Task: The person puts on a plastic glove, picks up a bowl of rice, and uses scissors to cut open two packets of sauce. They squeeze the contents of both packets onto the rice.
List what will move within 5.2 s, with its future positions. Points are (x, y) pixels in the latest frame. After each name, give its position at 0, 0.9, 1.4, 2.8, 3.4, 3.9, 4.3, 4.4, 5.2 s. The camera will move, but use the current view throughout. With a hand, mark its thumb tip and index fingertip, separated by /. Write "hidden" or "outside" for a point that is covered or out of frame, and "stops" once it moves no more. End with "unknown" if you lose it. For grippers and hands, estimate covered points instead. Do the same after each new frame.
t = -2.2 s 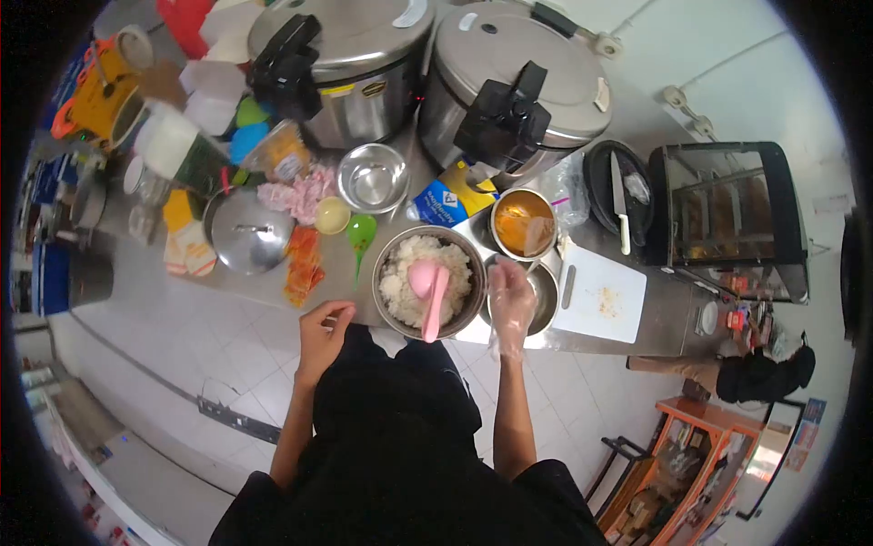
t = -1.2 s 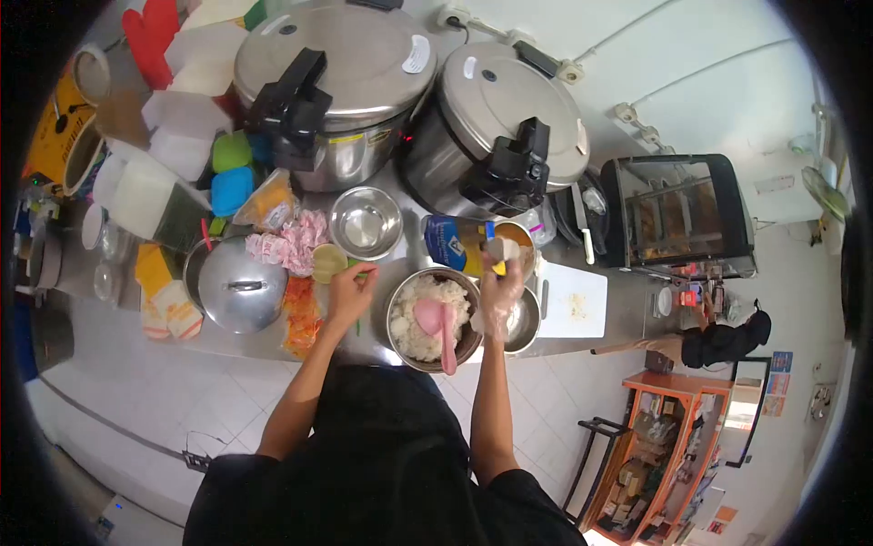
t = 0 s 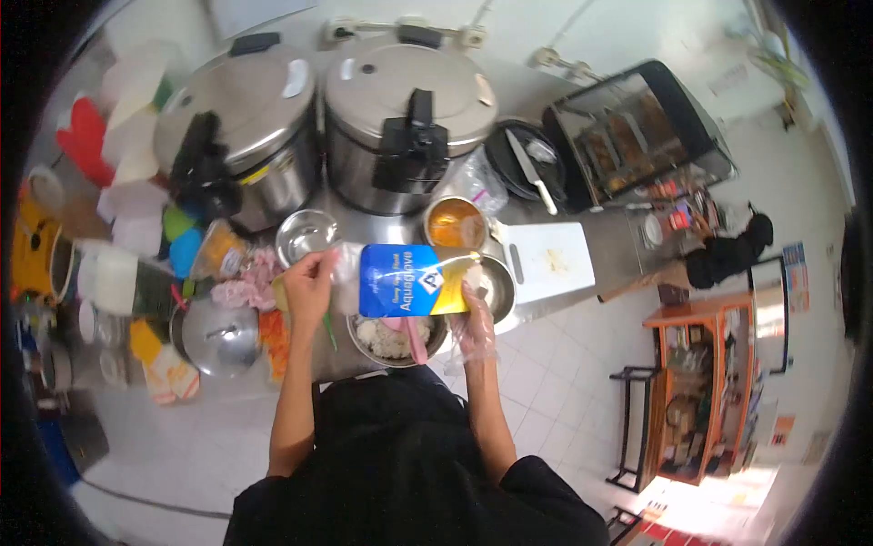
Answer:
blue and yellow glove package: (413, 280) (406, 233) stops
left hand: (336, 252)/(337, 251) (361, 312)/(352, 308) (540, 168)/(530, 154) (481, 416)/(488, 421) (516, 408)/(523, 412) (544, 405)/(555, 403) (540, 381)/(542, 377) (542, 383)/(546, 380) (523, 366)/(523, 374)
right hand: (466, 283)/(459, 274) (558, 158)/(563, 154) (564, 153)/(556, 148) (497, 386)/(490, 345) (580, 350)/(543, 349) (523, 379)/(526, 343) (573, 334)/(529, 332) (575, 336)/(528, 328) (566, 282)/(494, 270)

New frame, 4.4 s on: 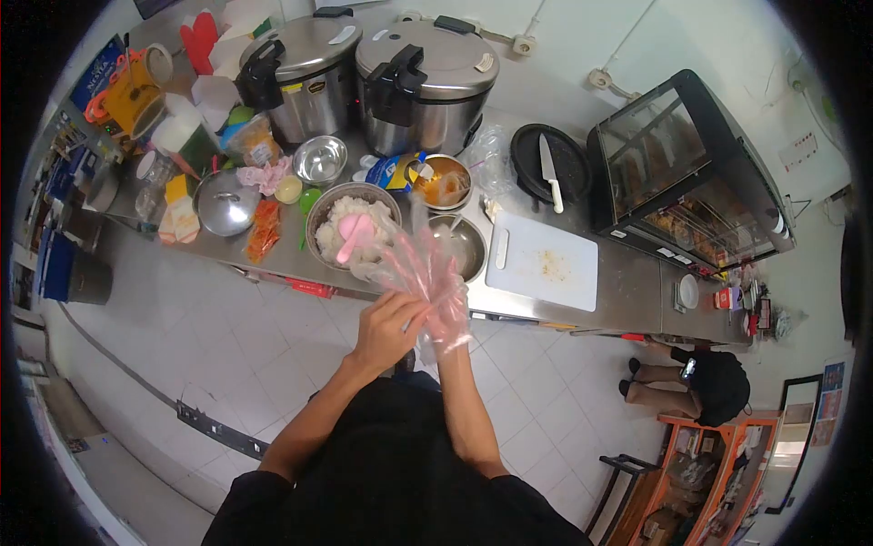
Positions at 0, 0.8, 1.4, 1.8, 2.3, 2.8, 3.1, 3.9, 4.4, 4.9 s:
pink rice scoop: (355, 233) (355, 233) (355, 233) (364, 225) (341, 211) (365, 206) (324, 181) (115, 194) (129, 189) (135, 177)
left hand: (420, 306)/(423, 300) (395, 260)/(385, 261) (304, 252)/(299, 248) (312, 211)/(307, 204) (314, 205)/(316, 200) (313, 210)/(313, 204) (303, 213)/(300, 213) (140, 216)/(143, 211) (141, 206)/(142, 204) (139, 197)/(137, 200)
right hand: (468, 254)/(420, 228) (444, 159)/(388, 145) (416, 165)/(411, 185) (360, 226)/(380, 213) (350, 204)/(358, 210) (370, 209)/(376, 210) (328, 180)/(343, 183) (136, 212)/(139, 226) (164, 219)/(174, 217) (237, 235)/(251, 238)

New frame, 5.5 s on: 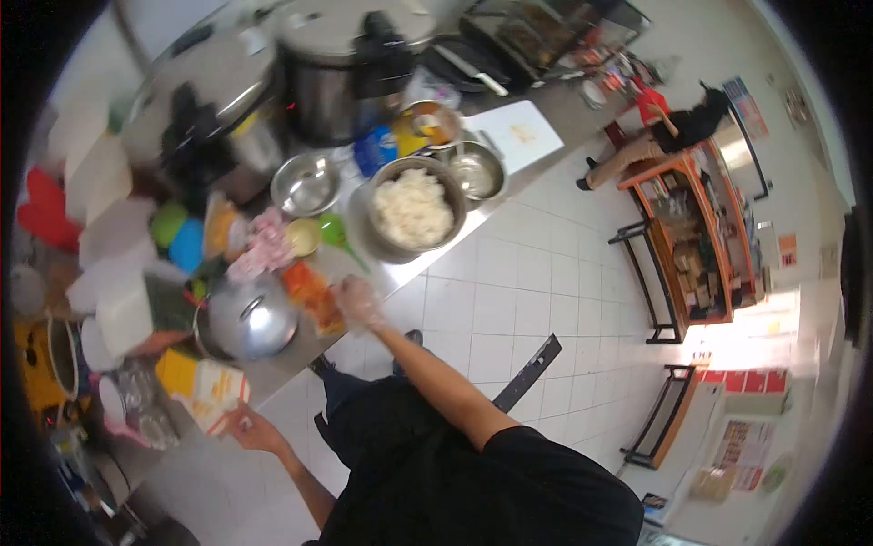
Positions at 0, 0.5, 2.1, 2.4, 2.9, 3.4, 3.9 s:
left hand: (236, 401)/(234, 406) (383, 312)/(389, 326) (509, 275)/(515, 284) (540, 221)/(533, 224) (587, 209)/(582, 210) (647, 170)/(644, 168) (672, 147)/(670, 148)
right hand: (335, 282)/(343, 286) (453, 264)/(446, 266) (591, 246)/(589, 249) (622, 253)/(620, 256) (645, 291)/(641, 293) (670, 210)/(668, 212) (681, 173)/(679, 175)

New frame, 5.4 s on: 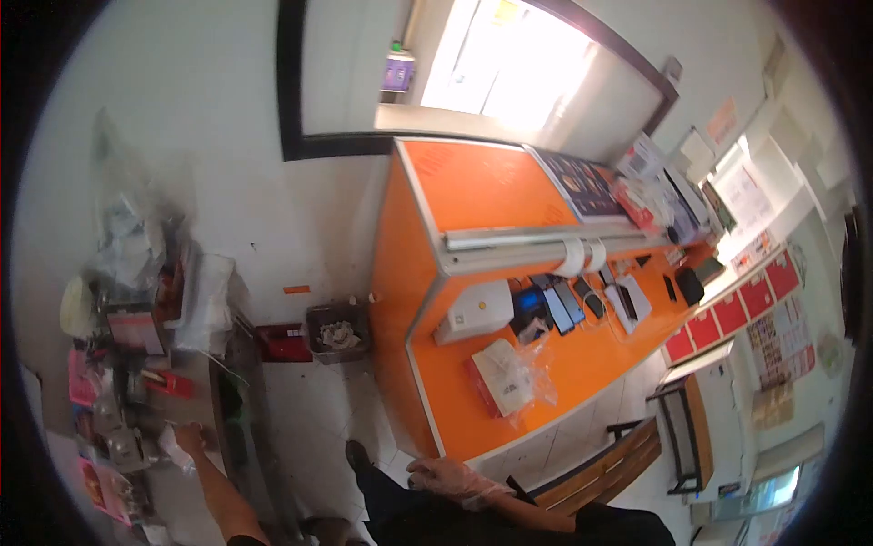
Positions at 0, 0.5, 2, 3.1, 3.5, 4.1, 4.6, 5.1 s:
left hand: (198, 419)/(191, 424) (199, 424)/(199, 433) outside unknown
right hand: (417, 474)/(413, 464) (452, 481)/(446, 476) outside unknown

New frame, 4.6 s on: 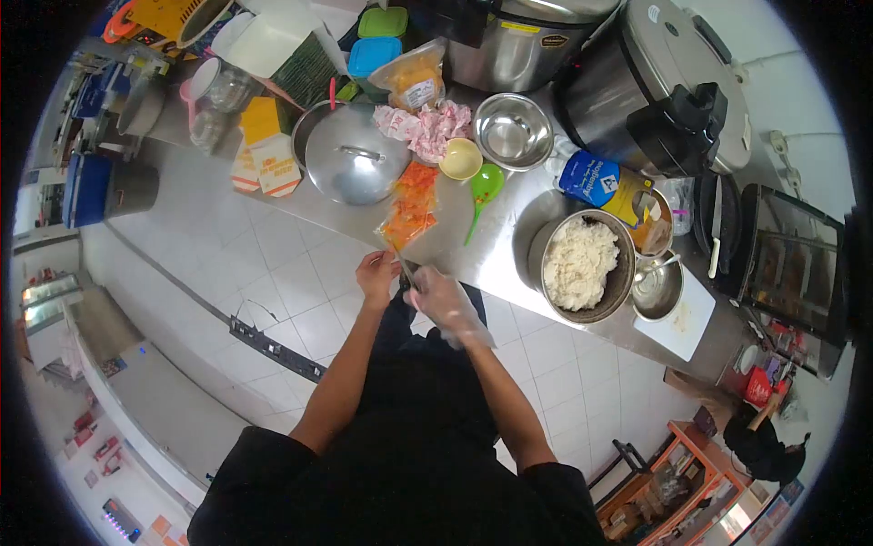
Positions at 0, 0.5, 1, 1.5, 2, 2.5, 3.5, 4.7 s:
pink-handled scissors: (409, 276) (418, 265) (426, 273) (442, 321) (408, 289) (427, 298) (456, 278) (490, 243)
orange sauce packet: (396, 233) (398, 234) (397, 234) (395, 237) (405, 259) (434, 264) (478, 264) (455, 220)
left hand: (390, 244)/(385, 248) (391, 245)/(386, 247) (391, 243)/(389, 249) (397, 247)/(397, 253) (395, 266)/(395, 268) (427, 273)/(427, 275) (463, 289)/(459, 290) (461, 206)/(461, 215)
right hand: (414, 291)/(424, 276) (411, 275)/(422, 256) (421, 281)/(432, 265) (433, 336)/(443, 327) (422, 295)/(417, 304) (441, 300)/(429, 307) (489, 293)/(462, 296) (486, 251)/(500, 246)

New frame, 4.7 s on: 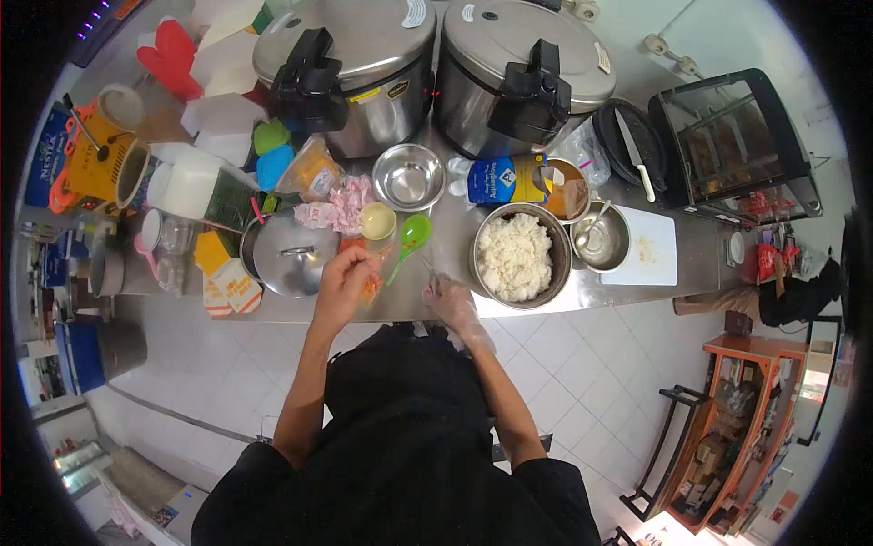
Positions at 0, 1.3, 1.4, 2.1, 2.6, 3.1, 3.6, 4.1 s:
orange sauce packet: (371, 273) (519, 281) (526, 277) (542, 269) (552, 260) (552, 257) (541, 264) (540, 259)
left hand: (371, 261)/(375, 267) (534, 298)/(535, 291) (542, 294)/(544, 288) (540, 277)/(523, 266) (542, 270)/(535, 262) (538, 265)/(533, 260) (534, 266)/(533, 258) (536, 263)/(531, 252)
right hand: (427, 285)/(439, 276) (509, 287)/(508, 281) (519, 279)/(515, 275) (535, 275)/(535, 261) (549, 257)/(542, 254) (556, 258)/(551, 252) (565, 254)/(558, 268) (565, 252)/(559, 251)

